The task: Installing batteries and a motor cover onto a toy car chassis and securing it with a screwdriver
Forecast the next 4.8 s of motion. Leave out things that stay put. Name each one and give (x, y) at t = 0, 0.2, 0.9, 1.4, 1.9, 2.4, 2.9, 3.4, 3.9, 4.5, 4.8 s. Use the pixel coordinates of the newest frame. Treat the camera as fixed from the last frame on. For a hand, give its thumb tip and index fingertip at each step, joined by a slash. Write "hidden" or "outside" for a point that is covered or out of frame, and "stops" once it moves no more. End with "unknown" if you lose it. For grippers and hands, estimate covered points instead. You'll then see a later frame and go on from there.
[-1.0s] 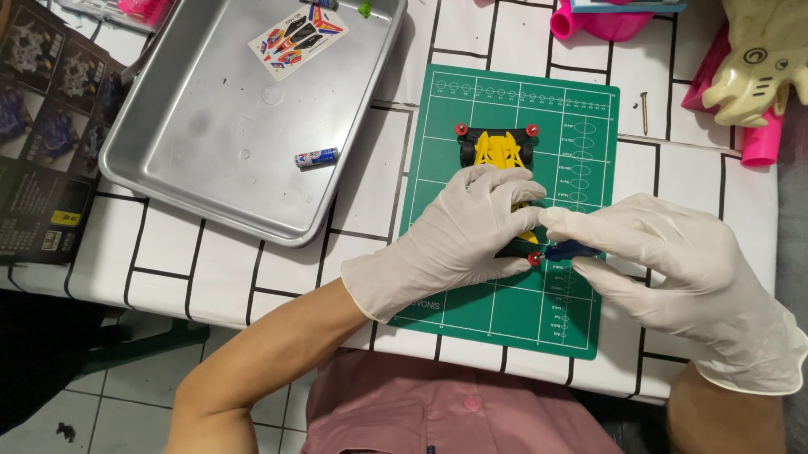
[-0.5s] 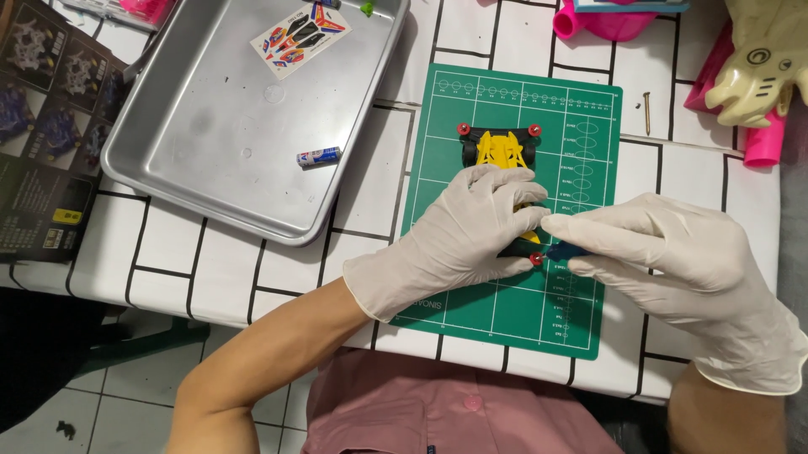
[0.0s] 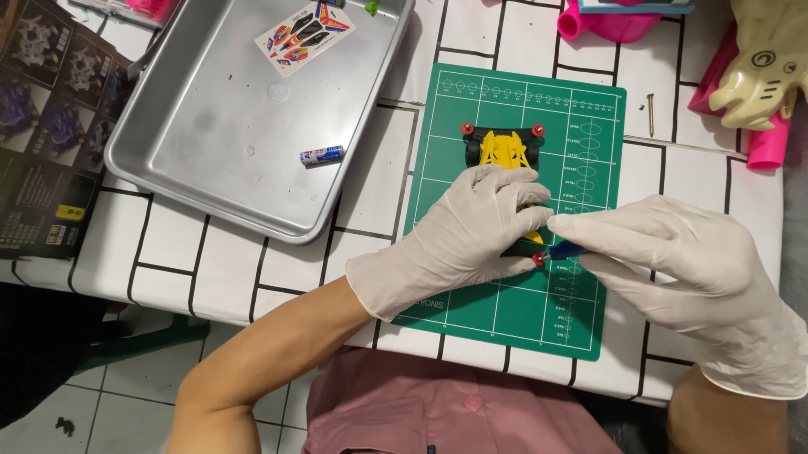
blue-handled screwdriver: (568, 250) (575, 253) (570, 252) (577, 250) (580, 252) (581, 254) (585, 252) (619, 234) (657, 201) (669, 188) (653, 195)
left hand: (531, 264)/(546, 214) (532, 262)/(545, 214) (531, 264)/(545, 213) (530, 261)/(545, 211) (530, 261)/(549, 211) (531, 262)/(546, 214) (531, 262)/(547, 212) (534, 284)/(550, 212) (257, 58)/(254, 45) (218, 85)/(234, 82) (296, 65)/(297, 57)
right hand: (574, 256)/(565, 222) (568, 267)/(571, 218) (577, 269)/(565, 227) (577, 269)/(562, 220) (573, 262)/(564, 218) (568, 275)/(559, 231) (568, 282)/(550, 230) (595, 257)/(603, 216) (637, 215)/(659, 151) (659, 198)/(692, 135) (636, 204)/(676, 140)

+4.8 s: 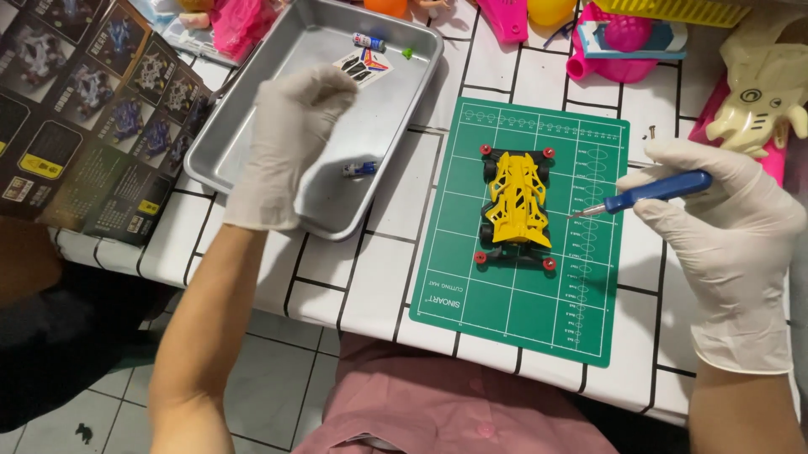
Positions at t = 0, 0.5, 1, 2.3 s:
blue-handled screwdriver: (644, 194) (578, 229) (569, 234) (562, 240)
left hand: (345, 90)/(347, 84) (488, 223)/(487, 181) (494, 234)/(494, 191) (497, 226)/(490, 192)
right hand: (630, 202)/(660, 147) (572, 239)/(591, 210) (562, 238)/(572, 214) (553, 249)/(560, 216)

